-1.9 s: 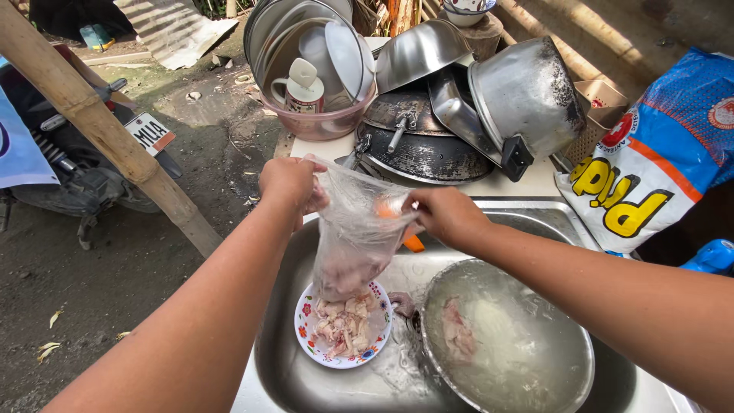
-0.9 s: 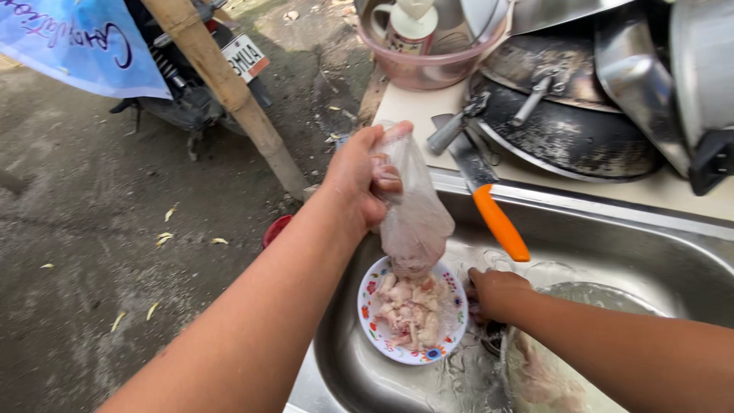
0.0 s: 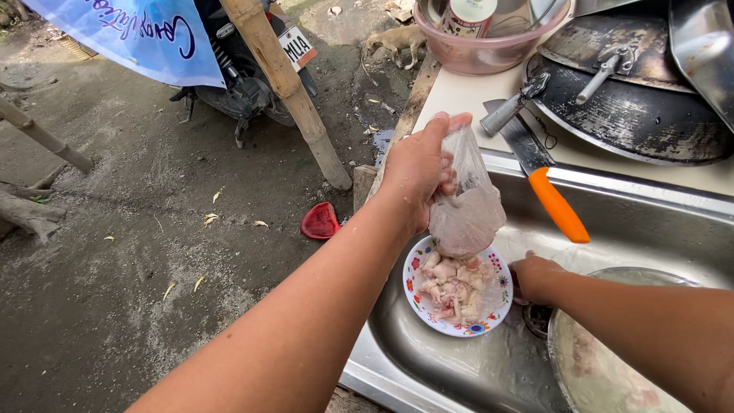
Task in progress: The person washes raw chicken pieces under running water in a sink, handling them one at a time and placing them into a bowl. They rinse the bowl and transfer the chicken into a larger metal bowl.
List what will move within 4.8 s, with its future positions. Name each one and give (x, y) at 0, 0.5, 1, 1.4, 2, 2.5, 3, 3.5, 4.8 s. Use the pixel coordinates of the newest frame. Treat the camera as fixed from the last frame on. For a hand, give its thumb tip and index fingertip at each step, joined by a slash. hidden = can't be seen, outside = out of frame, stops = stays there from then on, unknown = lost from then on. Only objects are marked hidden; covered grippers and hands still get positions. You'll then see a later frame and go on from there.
clear plastic bag of raw chicken: (466, 204) (468, 206) (544, 260) (602, 240) (588, 225) (641, 242) (569, 244) (572, 232) (424, 118)
small dark pink chicken scrap: (517, 291) (518, 160) hidden hidden hidden hidden hidden hidden hidden
left hand: (443, 118)/(469, 120) (451, 104)/(475, 110) (727, 145)/outside (637, 259)/(632, 217) (626, 173)/(679, 213) outside (557, 162)/(562, 175) (622, 209)/(616, 219) (444, 188)/(445, 195)
right hand: (520, 290)/(511, 276) (488, 181)/(503, 170) (524, 213)/(525, 190) (663, 167)/(618, 157) outside/(707, 218) outside outside (729, 300)/(692, 297) (548, 233)/(523, 244)

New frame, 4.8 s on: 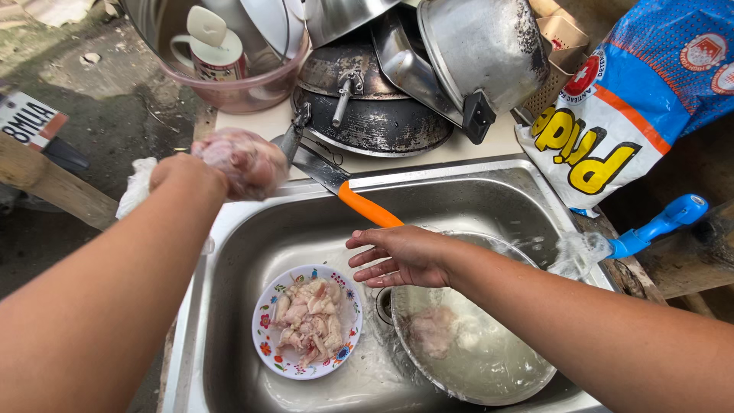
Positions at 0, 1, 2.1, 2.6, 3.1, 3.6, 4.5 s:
clear plastic bag of raw chicken: (232, 164) (246, 158) stops
pale pink raw chicken piece: (431, 329) (431, 329) (509, 270) (525, 275) (558, 274) (553, 273) (562, 270)
left hand: (277, 222)/(284, 226) (286, 216)/(285, 216) (478, 247)/(479, 261) (488, 244)/(476, 243) (530, 251)/(522, 249) (517, 236)/(508, 248) (516, 236)/(514, 264)
right hand: (357, 232)/(350, 247) (451, 281)/(460, 270) (499, 260)/(485, 262) (522, 237)/(511, 242) (543, 234)/(532, 243) (521, 254)/(517, 252) (510, 267)/(505, 274)

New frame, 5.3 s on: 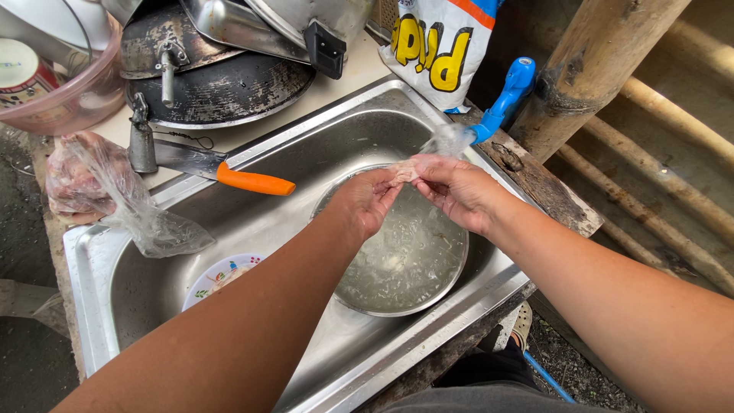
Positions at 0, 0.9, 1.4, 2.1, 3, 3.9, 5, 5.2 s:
pale pink raw chicken piece: (404, 173) (384, 165) (385, 175) (388, 184) (389, 213) (365, 234) (339, 255) (354, 237)
left hand: (391, 170)/(390, 170) (386, 167)/(383, 162) (381, 182)/(385, 164) (386, 184)/(385, 182) (407, 187)/(413, 197) (381, 192)/(389, 203) (362, 209)/(365, 223) (348, 197)/(366, 197)
right hand: (422, 168)/(413, 160) (414, 155)/(408, 169) (409, 151)/(405, 156) (413, 148)/(410, 149) (430, 176)/(423, 172) (396, 183)/(374, 180) (412, 197)/(419, 203) (405, 180)/(407, 127)

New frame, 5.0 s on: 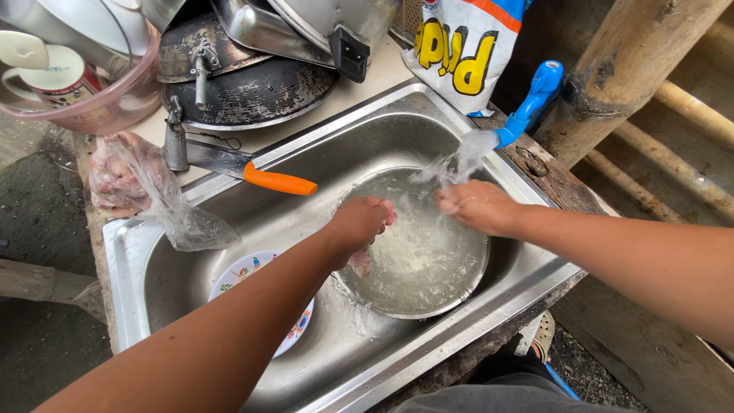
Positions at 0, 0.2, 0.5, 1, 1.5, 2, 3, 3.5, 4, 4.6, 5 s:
pale pink raw chicken piece: (362, 255) (378, 238) (431, 205) (476, 198) (468, 198) (471, 186) (450, 194) (458, 188) (466, 188) (464, 188) (472, 198)
left hand: (388, 211)/(390, 225) (374, 198)/(392, 199) (423, 178)/(431, 176) (465, 169)/(475, 173) (429, 165)/(433, 168) (469, 175)/(467, 176) (455, 172)/(458, 182) (461, 169)/(459, 154) (423, 154)/(423, 154) (456, 166)/(453, 168) (458, 175)/(462, 178)
right hand: (438, 202)/(444, 208) (432, 184)/(437, 132) (431, 191)/(429, 191) (493, 183)/(483, 186) (491, 174)/(481, 171) (488, 176)/(487, 173) (493, 160)/(471, 155) (478, 168)/(466, 178) (486, 169)/(475, 171) (492, 172)/(484, 168) (489, 173)/(473, 178)

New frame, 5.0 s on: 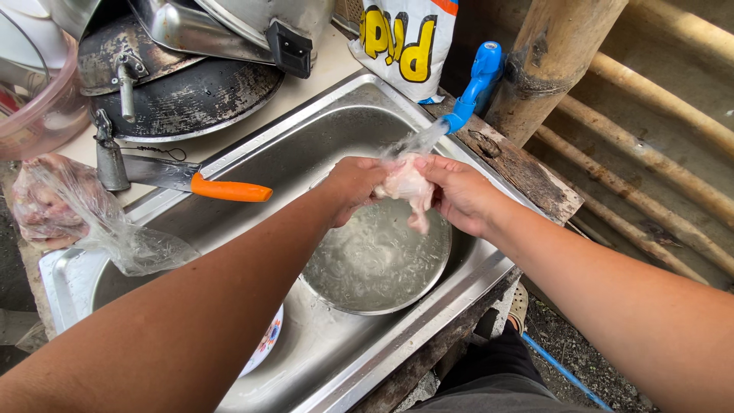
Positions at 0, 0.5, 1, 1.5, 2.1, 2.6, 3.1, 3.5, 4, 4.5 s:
pale pink raw chicken piece: (409, 188) (409, 175) (401, 159) (407, 174) (413, 171) (382, 166) (393, 172) (384, 183) (401, 182) (396, 171)
left hand: (393, 167)/(399, 169) (377, 144)/(395, 151) (393, 144)/(400, 146) (383, 136)/(398, 140) (409, 177)/(392, 163) (383, 177)/(379, 175) (371, 157)/(384, 171) (374, 185)/(371, 187) (389, 150)/(404, 163) (389, 160)/(384, 170)
right hand: (421, 161)/(407, 168) (421, 147)/(402, 161) (424, 132)/(403, 143) (419, 142)/(403, 160) (428, 161)/(401, 159) (397, 178)/(403, 168) (425, 155)/(411, 170) (398, 156)/(386, 163) (403, 166)/(392, 170) (415, 150)/(414, 155)

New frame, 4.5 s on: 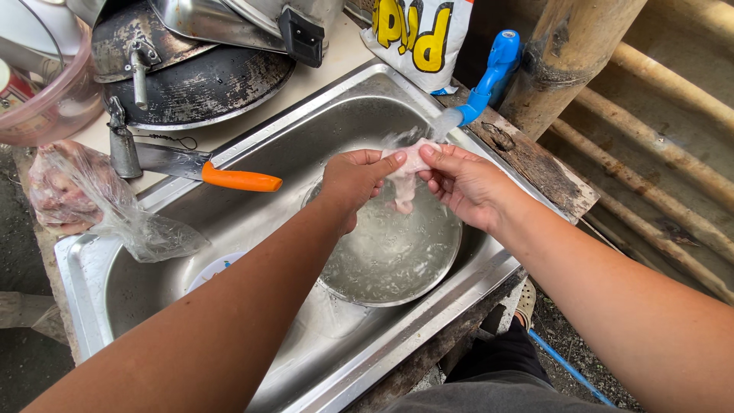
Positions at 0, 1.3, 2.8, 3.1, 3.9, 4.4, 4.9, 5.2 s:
pale pink raw chicken piece: (407, 169) (393, 185) (342, 199) (355, 191) (368, 198) (387, 194) (386, 184) (370, 188)
left hand: (401, 158)/(394, 167) (384, 159)/(397, 149) (329, 181)/(345, 184) (331, 182)/(346, 184) (356, 194)/(368, 192) (382, 178)/(385, 181) (382, 169)/(386, 169) (368, 171)/(373, 173)
right hand: (427, 147)/(426, 152) (400, 164)/(395, 171) (365, 181)/(365, 190) (372, 167)/(362, 176) (386, 177)/(374, 179) (404, 158)/(403, 161) (412, 158)/(409, 155) (410, 148)/(415, 161)

